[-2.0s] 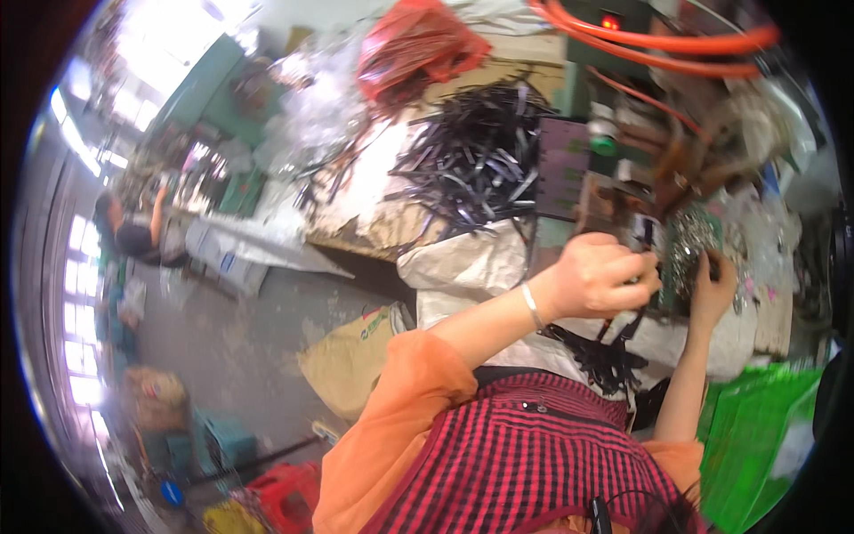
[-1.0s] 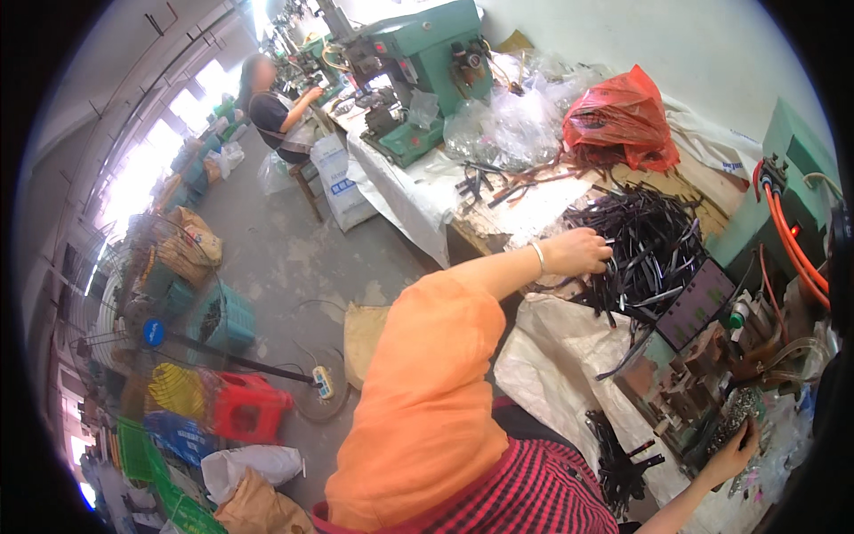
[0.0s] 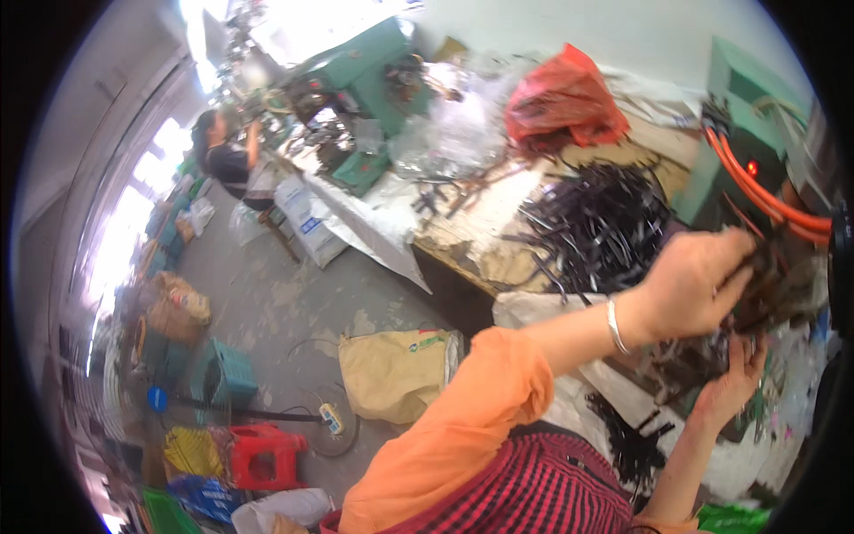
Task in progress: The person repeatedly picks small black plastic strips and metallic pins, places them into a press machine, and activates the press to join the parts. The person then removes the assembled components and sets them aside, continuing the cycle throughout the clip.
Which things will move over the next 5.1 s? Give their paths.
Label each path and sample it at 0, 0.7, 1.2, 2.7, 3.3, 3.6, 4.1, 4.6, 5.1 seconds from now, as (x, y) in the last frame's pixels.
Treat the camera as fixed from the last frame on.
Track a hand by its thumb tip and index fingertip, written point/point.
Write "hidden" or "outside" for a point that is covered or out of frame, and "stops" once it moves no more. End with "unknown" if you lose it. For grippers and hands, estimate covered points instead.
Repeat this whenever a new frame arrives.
black plastic strip: (742, 264) (704, 379) (705, 374) (705, 374) hidden hidden hidden hidden hidden
black plastic strip: hidden hidden hidden (658, 269) (699, 379) stops
left hand: (737, 277)/(743, 242) (713, 371)/(712, 391) (596, 308)/(605, 299) (660, 263)/(661, 260) (693, 390)/(705, 384) (700, 397)/(710, 386) (567, 277)/(578, 272) (591, 201)/(587, 198) (625, 242)/(625, 247)
right hand: (738, 340)/(757, 324) (748, 379)/(752, 380) (757, 382)/(761, 370) (725, 330)/(744, 318) (740, 384)/(747, 382) (754, 375)/(754, 374) (754, 376)/(752, 369) (752, 387)/(756, 380) (728, 332)/(743, 322)

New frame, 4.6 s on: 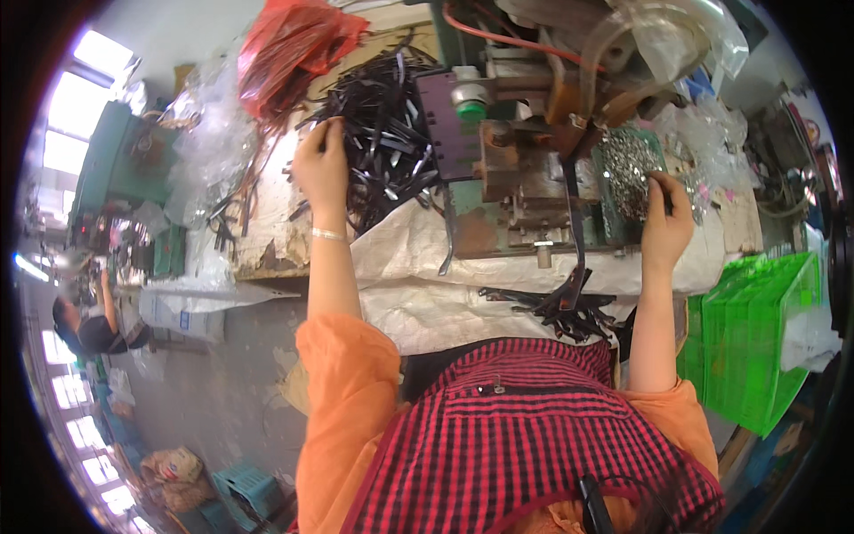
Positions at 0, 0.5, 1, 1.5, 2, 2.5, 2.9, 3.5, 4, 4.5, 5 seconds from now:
black plastic strip: hidden (395, 119) (486, 165) (581, 230) (581, 232) (581, 232) (581, 232) (580, 207) hidden hidden hidden
black plastic strip: hidden hidden hidden hidden hidden hidden hidden (373, 115) (398, 115) (531, 239) (544, 225)
left hand: (337, 122)/(335, 121) (384, 139)/(392, 143) (492, 159)/(486, 147) (579, 244)/(585, 231) (349, 238)/(340, 230) (337, 190)/(338, 183) (364, 168)/(357, 172) (445, 92)/(434, 83) (440, 91)/(434, 91) (570, 228)/(580, 223) (558, 249)/(576, 230)
right hand: (656, 184)/(656, 174) (578, 152)/(593, 129) (585, 180)/(595, 139) (646, 181)/(652, 177) (676, 198)/(679, 188) (662, 198)/(663, 188) (644, 187)/(642, 172) (559, 149)/(577, 115) (621, 159)/(585, 121) (642, 189)/(651, 176) (623, 169)/(625, 150)

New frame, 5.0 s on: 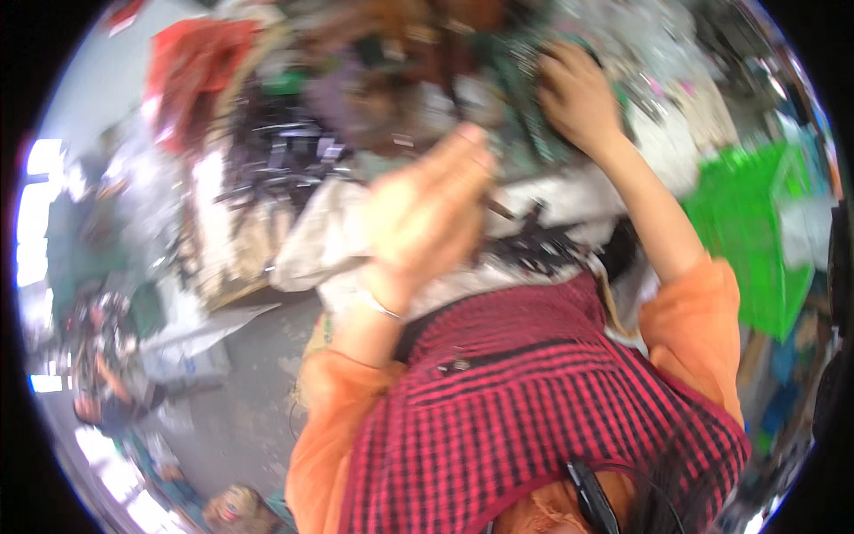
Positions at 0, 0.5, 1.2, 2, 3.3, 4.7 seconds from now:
black plastic strip: (472, 167) (496, 160) hidden hidden hidden hidden
black plastic strip: hidden hidden (341, 118) (477, 178) (517, 161) hidden
black plastic strip: (377, 210) (377, 210) (377, 210) (377, 210) (377, 210) (446, 180)
left hand: (475, 192)/(484, 164) (255, 185)/(242, 194) (321, 123)/(318, 137) (484, 185)/(483, 170) (221, 224)/(219, 218) (445, 182)/(467, 158)
right hand: (546, 82)/(541, 61) (560, 62)/(559, 58) (525, 67)/(522, 50) (548, 94)/(546, 65) (567, 67)/(562, 58) (570, 114)/(577, 90)

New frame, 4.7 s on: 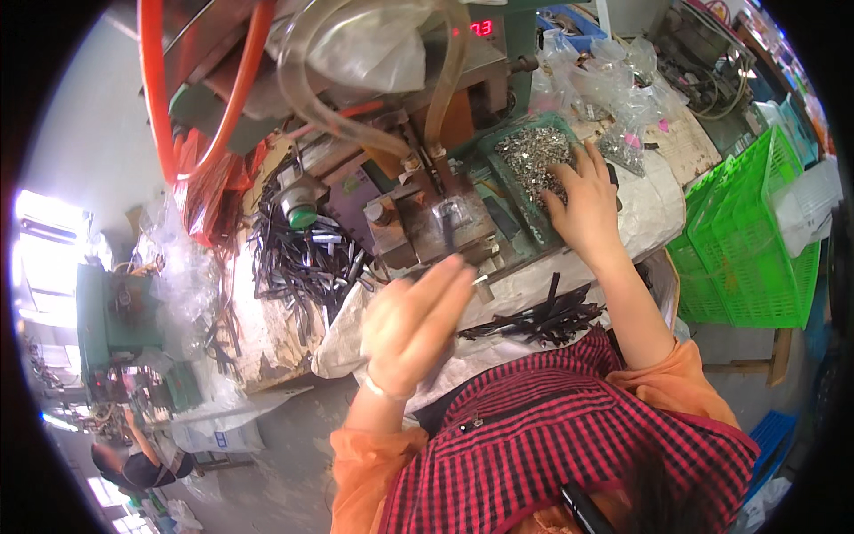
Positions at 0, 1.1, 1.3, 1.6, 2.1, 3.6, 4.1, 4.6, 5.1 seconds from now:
black plastic strip: (454, 280) (472, 271) (472, 271) (472, 271) (472, 271) hidden hidden hidden hidden
black plastic strip: hidden hidden hidden (306, 276) (294, 281) (467, 272) (467, 272) (467, 272) hidden
black plastic strip: hidden hidden hidden hidden hidden hidden (309, 280) (302, 286) (466, 287)
left hand: (451, 288)/(464, 270) (394, 329)/(389, 327) (306, 318)/(300, 316) (317, 268)/(312, 271) (291, 276)/(293, 272) (323, 292)/(319, 289) (320, 269)/(312, 270) (306, 277)/(310, 276) (469, 283)/(465, 276)
right hand: (553, 193)/(555, 169) (554, 161)/(554, 155) (560, 149)/(555, 140) (563, 192)/(559, 177) (464, 196)/(458, 158) (560, 148)/(557, 136) (597, 189)/(593, 177) (461, 193)/(469, 149) (498, 201)/(480, 161)

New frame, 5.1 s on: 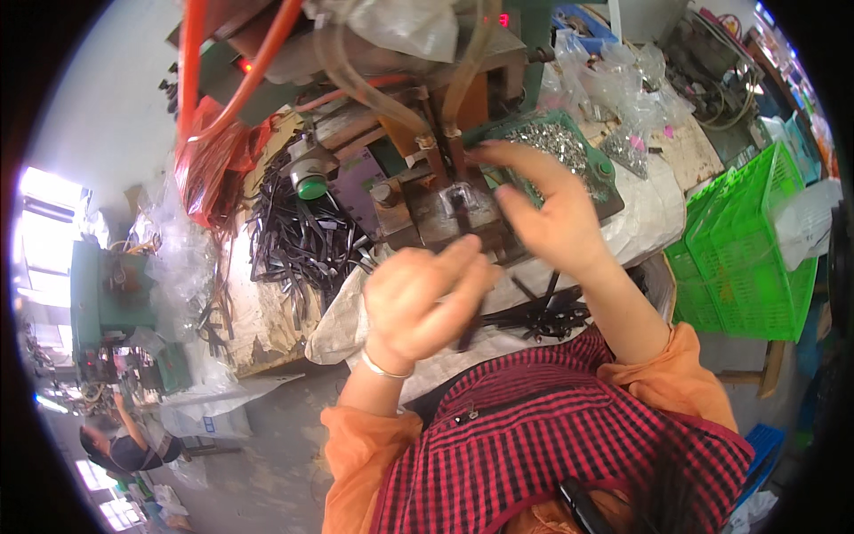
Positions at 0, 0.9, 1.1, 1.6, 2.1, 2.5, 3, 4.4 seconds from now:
black plastic strip: (475, 270) (487, 256) (487, 256) (487, 256) (487, 256) hidden hidden hidden
black plastic strip: hidden hidden hidden hidden hidden (335, 265) (477, 252) (507, 256)
left hand: (479, 267)/(476, 258) (452, 500)/(443, 508) (426, 511)/(417, 517) (334, 275)/(328, 264) (373, 275)/(374, 269) (347, 268)/(347, 265) (486, 277)/(491, 269) (328, 244)/(324, 241)
right hand: (511, 190)/(496, 148) (569, 162)/(565, 154) (576, 159)/(573, 148) (592, 187)/(590, 174) (472, 182)/(480, 147) (499, 215)/(494, 164) (562, 161)/(565, 155) (582, 199)/(578, 183)

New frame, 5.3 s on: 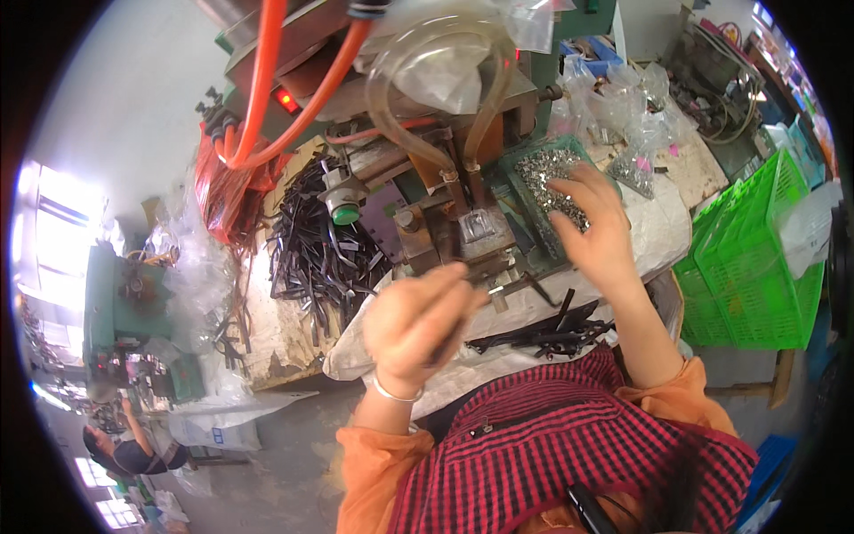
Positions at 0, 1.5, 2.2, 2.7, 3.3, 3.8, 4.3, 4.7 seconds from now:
black plastic strip: (451, 294) (490, 271) (490, 271) hidden hidden hidden hidden hidden
black plastic strip: hidden hidden (330, 284) (488, 281) stops
black plastic strip: hidden hidden hidden hidden hidden hidden (307, 306) (334, 279)
left hand: (470, 289)/(459, 284) (359, 295)/(359, 285) (317, 273)/(316, 262) (495, 291)/(490, 285) (505, 292)/(504, 282) (306, 308)/(297, 311) (318, 311)/(308, 310) (333, 271)/(343, 277)
right hand: (555, 219)/(551, 189) (597, 199)/(598, 190) (480, 209)/(487, 174) (572, 208)/(575, 193) (595, 171)/(590, 163) (563, 169)/(561, 158) (598, 218)/(595, 209) (486, 210)/(494, 177)

